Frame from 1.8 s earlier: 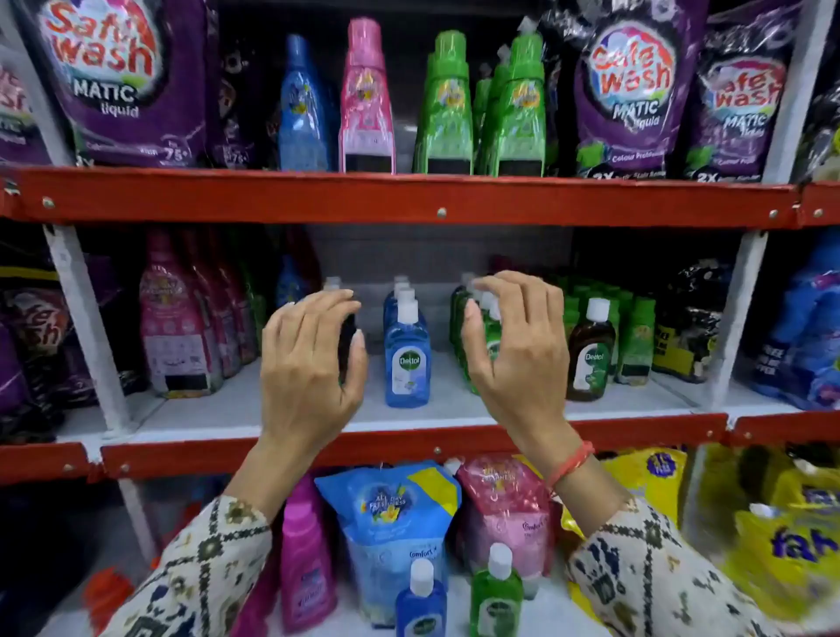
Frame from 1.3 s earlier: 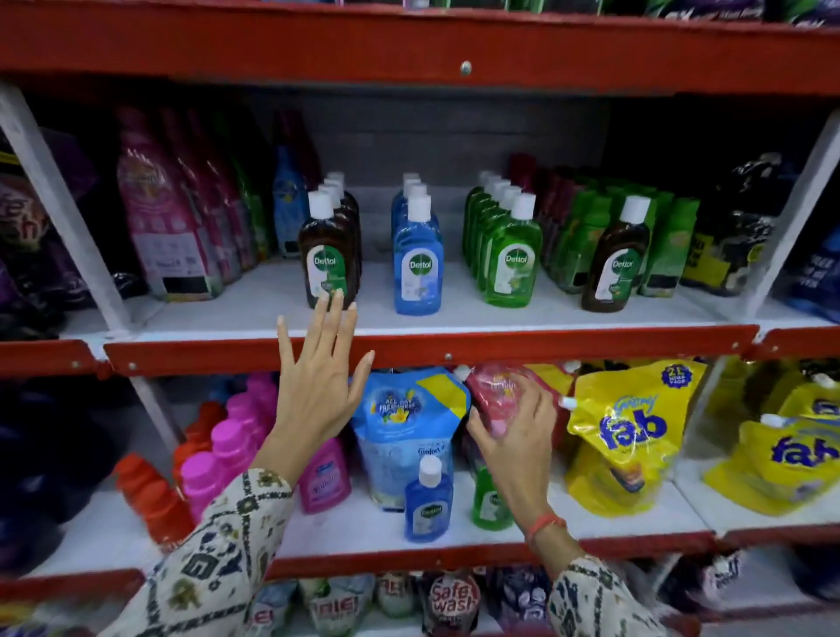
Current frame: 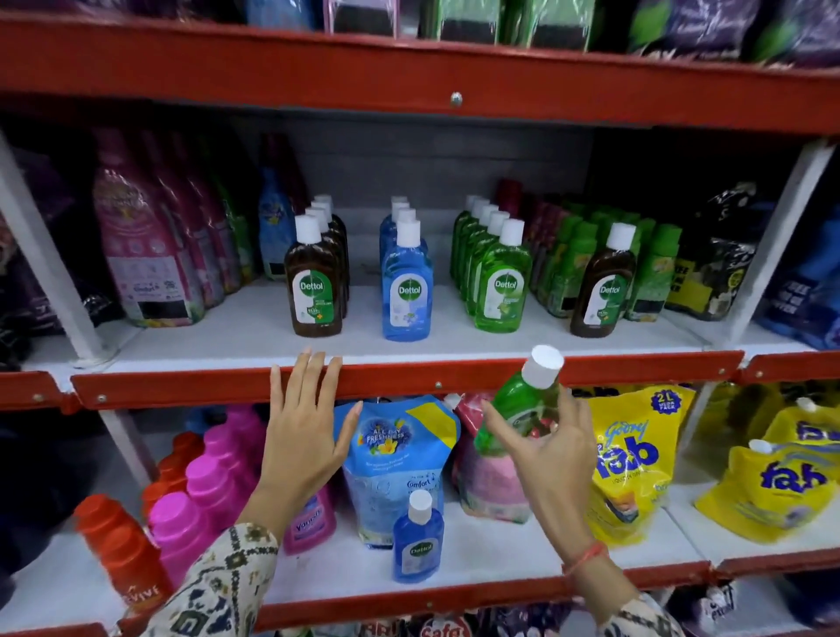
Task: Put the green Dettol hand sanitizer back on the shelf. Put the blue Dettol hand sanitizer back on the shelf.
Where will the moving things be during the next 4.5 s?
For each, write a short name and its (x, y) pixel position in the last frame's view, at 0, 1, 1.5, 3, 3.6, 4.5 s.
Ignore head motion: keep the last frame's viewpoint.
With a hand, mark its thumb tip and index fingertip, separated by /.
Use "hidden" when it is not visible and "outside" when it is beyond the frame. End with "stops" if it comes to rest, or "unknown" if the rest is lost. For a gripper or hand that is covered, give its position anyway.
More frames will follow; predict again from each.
green Dettol bottle: (520, 401) (523, 260) stops
blue Dettol bottle: (417, 540) (417, 540) (417, 540) (423, 405) (434, 247) (427, 260)
left hand: (355, 399)/(333, 358) (343, 355)/(326, 322) (343, 353)/(325, 323) (354, 361)/(328, 330) (354, 360)/(335, 331) (348, 344)/(336, 325)
right hand: (484, 405)/(540, 384) (494, 262)/(542, 263) (490, 275)/(546, 255) (393, 418)/(449, 377) (411, 243)/(454, 225) (500, 270)/(509, 266)

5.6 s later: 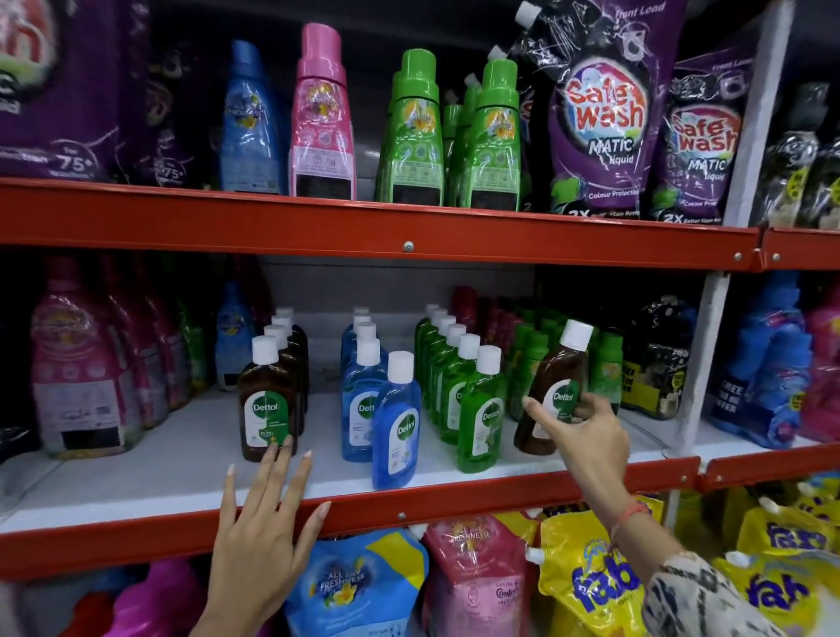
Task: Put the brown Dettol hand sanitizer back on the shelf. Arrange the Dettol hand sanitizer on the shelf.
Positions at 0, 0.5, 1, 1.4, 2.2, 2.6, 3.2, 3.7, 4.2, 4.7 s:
blue Dettol bottle: (395, 424) (395, 424) (395, 424) (395, 424) (395, 424) (395, 424) (394, 425) (371, 424) stops
brown Dettol bottle: (554, 390) (326, 408) (268, 417) (265, 425) (251, 430) stops
left hand: (324, 503)/(305, 457) (223, 508)/(204, 469) (220, 512)/(208, 461) (220, 513)/(208, 458) (190, 427)/(244, 431) (194, 449)/(244, 432) (362, 419)/(404, 432) (327, 404)/(372, 427) (336, 417)/(374, 424) (458, 392)/(478, 401)
right hand: (527, 397)/(572, 401) (289, 442)/(348, 394) (222, 436)/(299, 410) (225, 444)/(300, 418) (285, 432)/(287, 440) (357, 426)/(340, 439) (419, 432)/(406, 453) (403, 435)/(401, 463) (469, 411)/(463, 423) (506, 421)/(489, 438)

